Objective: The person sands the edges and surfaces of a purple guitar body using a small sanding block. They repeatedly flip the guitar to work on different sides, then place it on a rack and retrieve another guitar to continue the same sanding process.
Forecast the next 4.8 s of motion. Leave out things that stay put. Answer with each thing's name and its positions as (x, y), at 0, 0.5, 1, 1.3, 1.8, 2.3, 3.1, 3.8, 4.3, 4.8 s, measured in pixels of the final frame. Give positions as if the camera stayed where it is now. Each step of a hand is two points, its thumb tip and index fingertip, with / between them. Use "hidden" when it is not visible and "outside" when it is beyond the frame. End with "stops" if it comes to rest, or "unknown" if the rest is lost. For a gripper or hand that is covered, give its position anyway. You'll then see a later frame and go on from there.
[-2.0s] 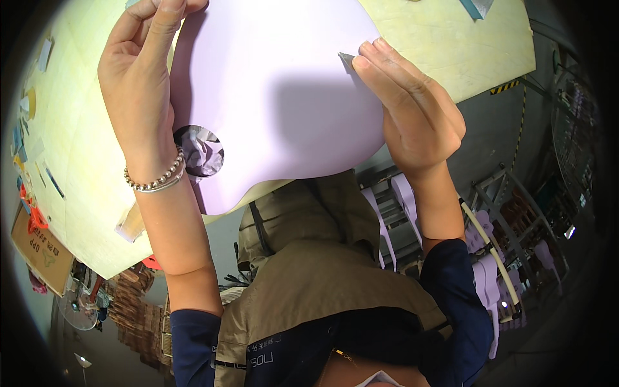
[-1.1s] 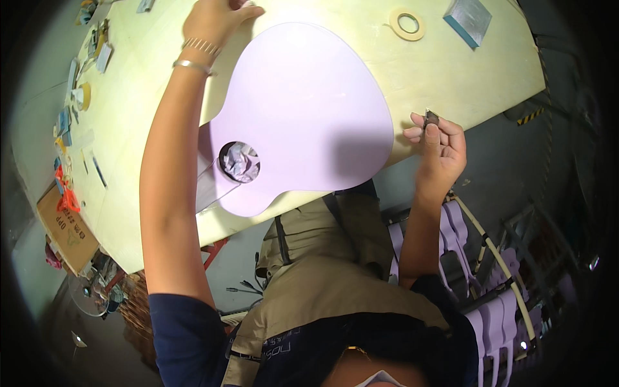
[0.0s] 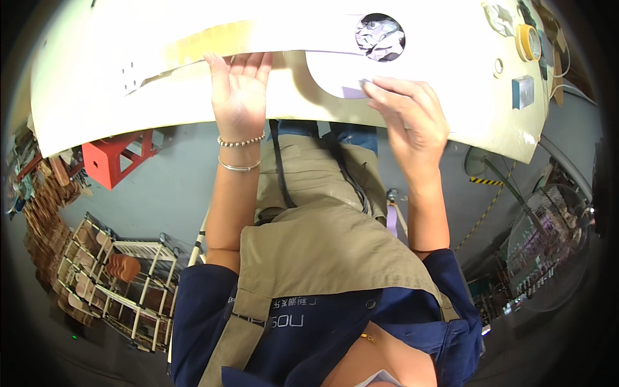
purple guitar: (377, 48) (394, 51) (397, 53) (398, 53) (397, 53) (402, 48) (436, 63) (324, 30) outside (466, 36)
small metal scraper blade: (368, 85) (342, 76) (340, 77) (341, 78) (342, 81) (493, 99) (496, 78) (498, 60) outside hidden
left hand: (206, 55)/(240, 33) (235, 30)/(251, 13) (230, 36)/(247, 16) (231, 35)/(247, 17) (231, 34)/(248, 15) (188, 20)/(240, 2) unknown
right hand: (384, 99)/(378, 87) (363, 88)/(351, 69) (363, 89)/(351, 71) (364, 90)/(352, 74) (368, 92)/(356, 77) (505, 101)/(490, 89) (481, 73)/(466, 68) (491, 54)/(490, 52) outside unknown

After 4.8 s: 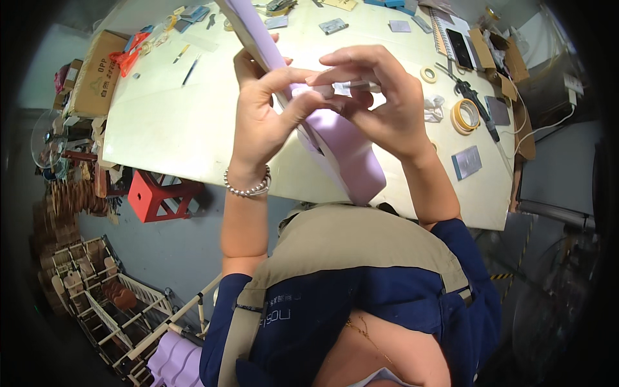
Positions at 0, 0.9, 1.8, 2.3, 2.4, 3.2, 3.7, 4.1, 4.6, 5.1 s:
purple guitar: (334, 135) (316, 153) (316, 154) (334, 140) (333, 140) (344, 137) (341, 141) (342, 143) (336, 144) (332, 148)
small metal scraper blade: (334, 90) (307, 111) (307, 128) (368, 114) (393, 110) (361, 148) (360, 152) (360, 150) (343, 159) (343, 161)
small white filler stick: (317, 91) (276, 124) (284, 146) (287, 135) (288, 120) (314, 139) (313, 145) (315, 146) (319, 135) (318, 134)
left hand: (321, 98)/(321, 77) (284, 124)/(297, 105) (302, 155)/(305, 129) (278, 153)/(301, 129) (268, 146)/(298, 115) (265, 179)/(316, 137) (258, 181)/(312, 137) (256, 183)/(315, 142) (288, 159)/(321, 132) (307, 161)/(327, 142)
right hand: (329, 98)/(331, 61) (312, 110)/(312, 115) (308, 131)/(319, 133) (370, 111)/(355, 118) (401, 106)/(388, 107) (377, 156)/(375, 144) (379, 157)/(372, 145) (381, 158)/(374, 146) (369, 169)/(361, 154) (368, 170)/(358, 154)

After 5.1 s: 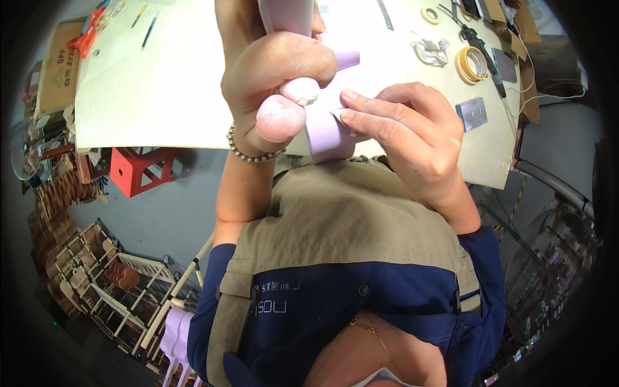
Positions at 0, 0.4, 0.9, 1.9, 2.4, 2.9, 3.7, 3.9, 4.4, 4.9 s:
purple guitar: (325, 106) (323, 108) (314, 109) (317, 106) (319, 80) (321, 67) stops
small metal scraper blade: (338, 116) (337, 114) (334, 118) (335, 114) (378, 80) (354, 81) (359, 91) (364, 80) (361, 89) (365, 89)
small white filler stick: (301, 91) (297, 86) (313, 45) (306, 41) outside (264, 2) (269, 11) (268, 11) (264, 15) (260, 15)
left hand: (285, 131)/(316, 96) (286, 100)/(307, 74) (312, 96)/(322, 40) (301, 104)/(313, 40) (192, 38)/(265, 18) (203, 61)/(271, 23) (198, 76)/(271, 32) (202, 70)/(266, 33) (208, 65)/(268, 35) (195, 76)/(266, 28)
right hand: (372, 128)/(359, 108) (370, 125)/(358, 106) (365, 133)/(355, 115) (359, 122)/(350, 114) (382, 97)/(385, 82) (377, 98)/(372, 78) (382, 100)/(378, 84) (380, 98)/(379, 81) (382, 101)/(379, 85) (382, 101)/(382, 87)

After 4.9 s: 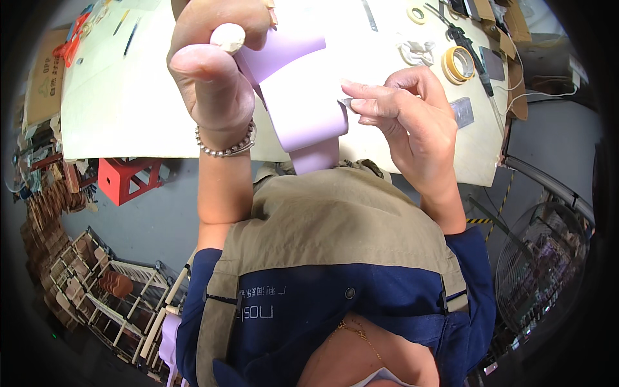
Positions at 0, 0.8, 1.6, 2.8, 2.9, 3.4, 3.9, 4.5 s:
purple guitar: (300, 95) (302, 93) (295, 94) (299, 95) (299, 96) (298, 91) (299, 71) (295, 82)
small metal scraper blade: (346, 103) (341, 95) (338, 102) (340, 102) (341, 103) (362, 100) (296, 23) (371, 39)
small white filler stick: (228, 38) (230, 33) (224, 33) (231, 29) (227, 31) (236, 19) (258, 33) (229, 5)
left hand: (163, 120)/(239, 47) (153, 113)/(237, 45) (158, 105)/(231, 47) (155, 103)/(233, 44) (158, 110)/(233, 44) (191, 71)/(250, 40) (271, 56)/(284, 27) (179, 35)/(251, 10)
right hand: (364, 114)/(363, 101) (361, 113)/(360, 97) (361, 113)/(357, 103) (360, 113)/(359, 99) (361, 116)/(359, 98) (375, 111)/(375, 96) (315, 25)/(326, 11) (379, 46)/(371, 37)

